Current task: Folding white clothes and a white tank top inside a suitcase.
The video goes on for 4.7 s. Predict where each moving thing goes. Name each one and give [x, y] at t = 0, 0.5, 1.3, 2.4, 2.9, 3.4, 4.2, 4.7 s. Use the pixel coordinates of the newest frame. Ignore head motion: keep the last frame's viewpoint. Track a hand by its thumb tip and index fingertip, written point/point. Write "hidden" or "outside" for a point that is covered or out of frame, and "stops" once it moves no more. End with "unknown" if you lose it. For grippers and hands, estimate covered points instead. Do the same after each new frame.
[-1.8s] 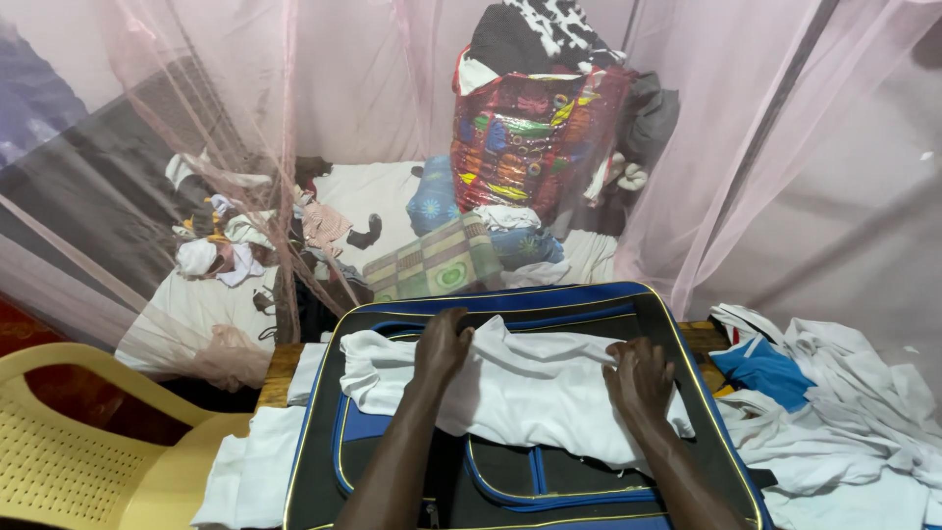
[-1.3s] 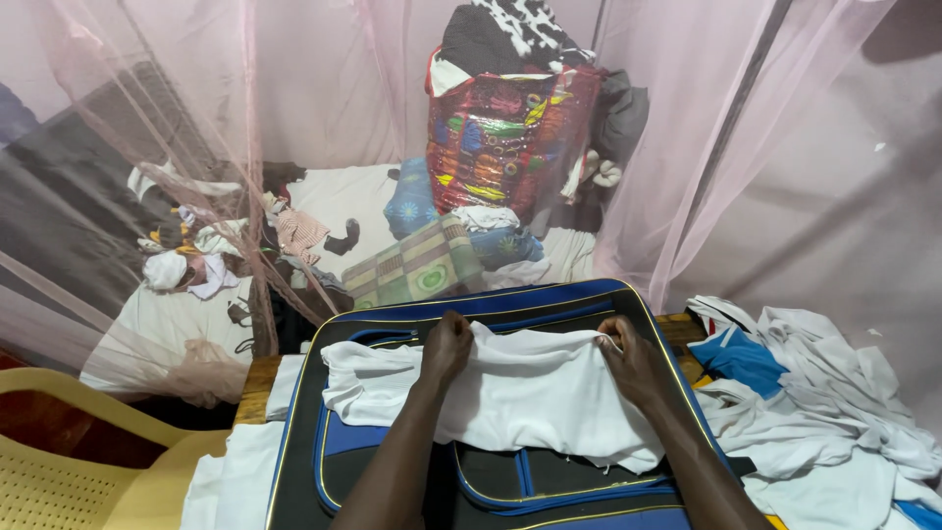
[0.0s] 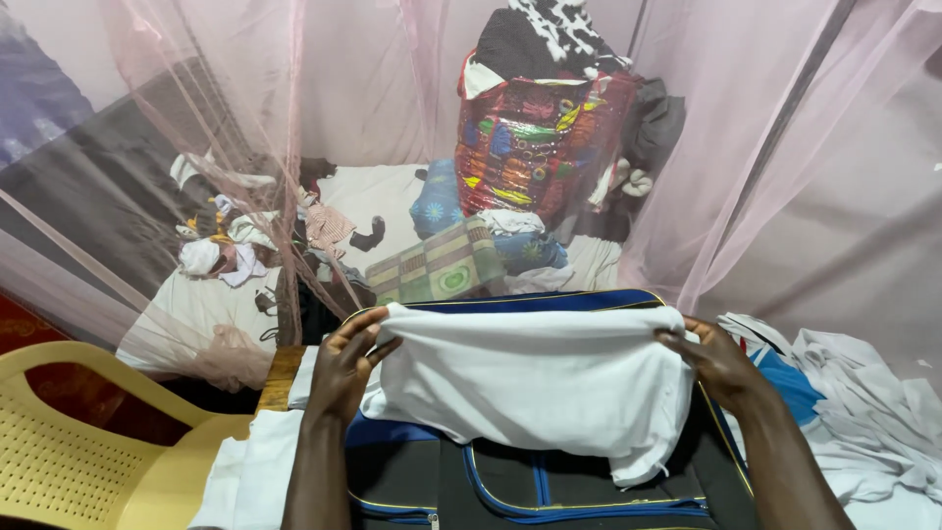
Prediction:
white tank top: [515, 375] [517, 361] [510, 355] [516, 367] [516, 360] [511, 365] [513, 381] [506, 390]
left hand: [374, 326]/[386, 312] [468, 358]/[447, 319] [464, 416]/[459, 412] [478, 423]/[473, 419] [502, 443]/[486, 420] [491, 431]/[486, 424] [497, 452]/[484, 442] [483, 462]/[479, 458]
right hand: [655, 342]/[646, 331] [633, 355]/[650, 326] [631, 406]/[618, 386] [607, 423]/[606, 417] [604, 417]/[603, 411] [584, 443]/[599, 414] [614, 455]/[613, 439] [625, 471]/[624, 467]

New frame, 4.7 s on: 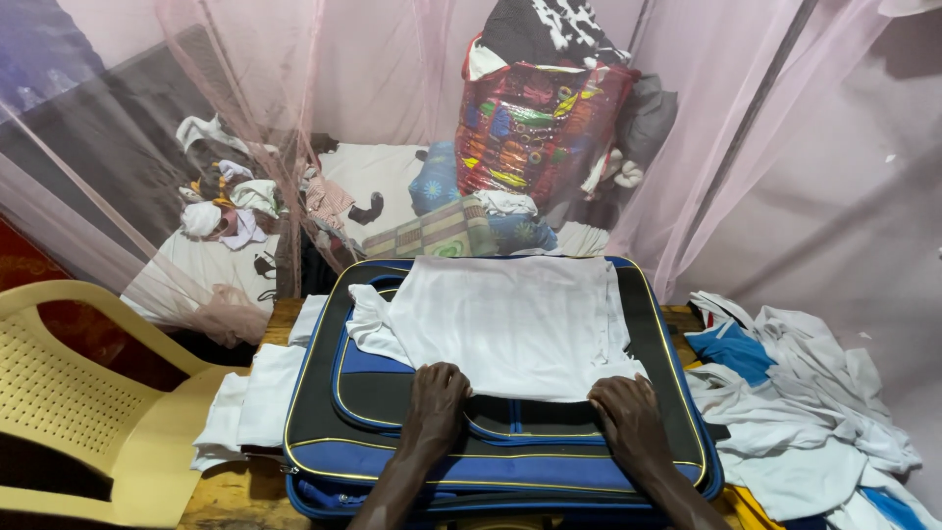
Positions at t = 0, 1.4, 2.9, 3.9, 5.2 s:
white tank top: [493, 330] [506, 367] [492, 366] [486, 365] [480, 359]
left hand: [469, 390]/[465, 387] [380, 318]/[374, 325] [344, 313]/[340, 310] [355, 317]/[349, 313] [322, 328]/[302, 355]
right hand: [592, 401]/[592, 399] [538, 397]/[557, 350] [416, 441]/[425, 437] [380, 329]/[380, 324] [371, 364]/[381, 329]

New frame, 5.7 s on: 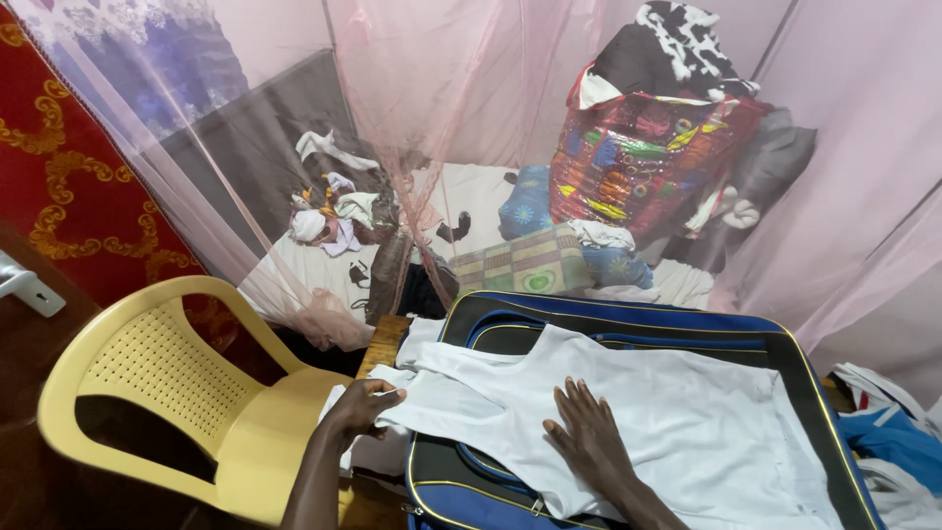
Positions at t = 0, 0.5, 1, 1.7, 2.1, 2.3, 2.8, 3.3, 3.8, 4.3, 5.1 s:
white tank top: [596, 420] [606, 430] [605, 426] [615, 414] [609, 411] [606, 412] [608, 407] [613, 405] [592, 397] [607, 409] [611, 420]
left hand: [410, 389]/[400, 403] [472, 337]/[459, 344] [567, 326]/[543, 326] [545, 299]/[539, 313] [551, 307]/[543, 310] [549, 316]/[542, 322] [548, 307]/[540, 306] [596, 361]/[575, 334] [663, 475]/[645, 422] [673, 529]/[660, 476] outside/[660, 522]
right hand: [546, 427]/[560, 391] [653, 403]/[666, 378] [758, 367]/[785, 401] [806, 353]/[797, 353] [768, 347]/[772, 367] [751, 352]/[770, 373] [775, 333]/[762, 335] [767, 409]/[783, 429] [757, 460]/[777, 462] [797, 446]/[792, 457] [804, 476]/[802, 467]

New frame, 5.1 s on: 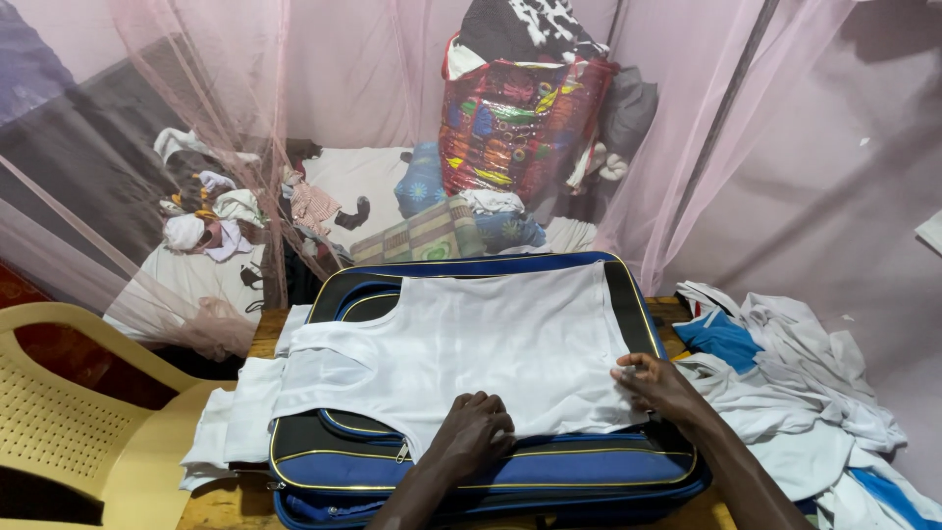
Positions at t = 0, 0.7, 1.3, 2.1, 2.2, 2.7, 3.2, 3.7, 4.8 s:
left hand: [513, 439]/[505, 434] [511, 445]/[506, 442] [517, 451]/[509, 450] [537, 431]/[511, 384] [533, 428]/[509, 382] [467, 342]/[444, 311] [425, 280]/[409, 273] [409, 278]/[408, 285] [413, 316]/[395, 310]
right hand: [614, 372]/[620, 367] [601, 416]/[626, 407] [644, 396]/[645, 383] [532, 426]/[542, 377] [532, 428]/[544, 382] [536, 344]/[550, 320] [567, 287]/[587, 259] [582, 266]/[585, 277] [598, 306]/[613, 307]

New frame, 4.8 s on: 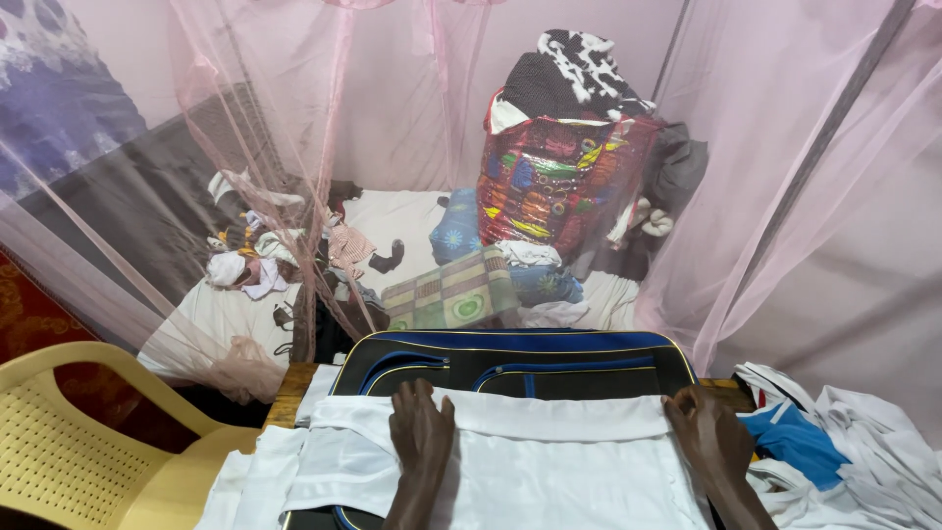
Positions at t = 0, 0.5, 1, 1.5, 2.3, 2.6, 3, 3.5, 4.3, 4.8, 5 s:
left hand: [448, 403]/[429, 394] [529, 429]/[498, 384] [530, 435]/[496, 385] [527, 496]/[506, 445] outside outside outside/[456, 513] [450, 483]/[438, 484] [502, 518]/[494, 517] [503, 507]/[491, 500] [504, 507]/[493, 497]
right hand: [660, 409]/[678, 411] [582, 448]/[613, 395] [587, 462]/[617, 402] outside/[558, 485] outside outside outside [691, 512]/[688, 493] [658, 518]/[666, 477] [657, 513]/[668, 469] [662, 505]/[680, 464]

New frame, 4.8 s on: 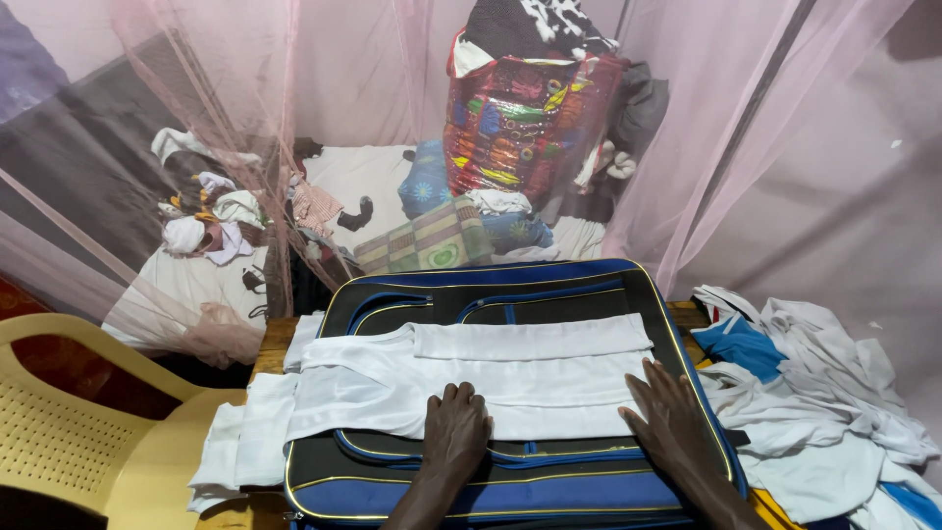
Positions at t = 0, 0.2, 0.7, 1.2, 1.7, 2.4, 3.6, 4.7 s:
left hand: [488, 419]/[477, 415] [489, 418]/[478, 412] [460, 402]/[460, 399] [460, 385]/[461, 380] [432, 352]/[408, 344] [412, 355]/[403, 365] [556, 408]/[525, 358] [572, 342]/[582, 359]
right hand: [621, 409]/[630, 373] [626, 401]/[640, 367] [641, 399]/[646, 388] [639, 383]/[645, 378] [638, 359]/[643, 335] [654, 359]/[654, 349] [584, 392]/[598, 347] [615, 364]/[639, 347]

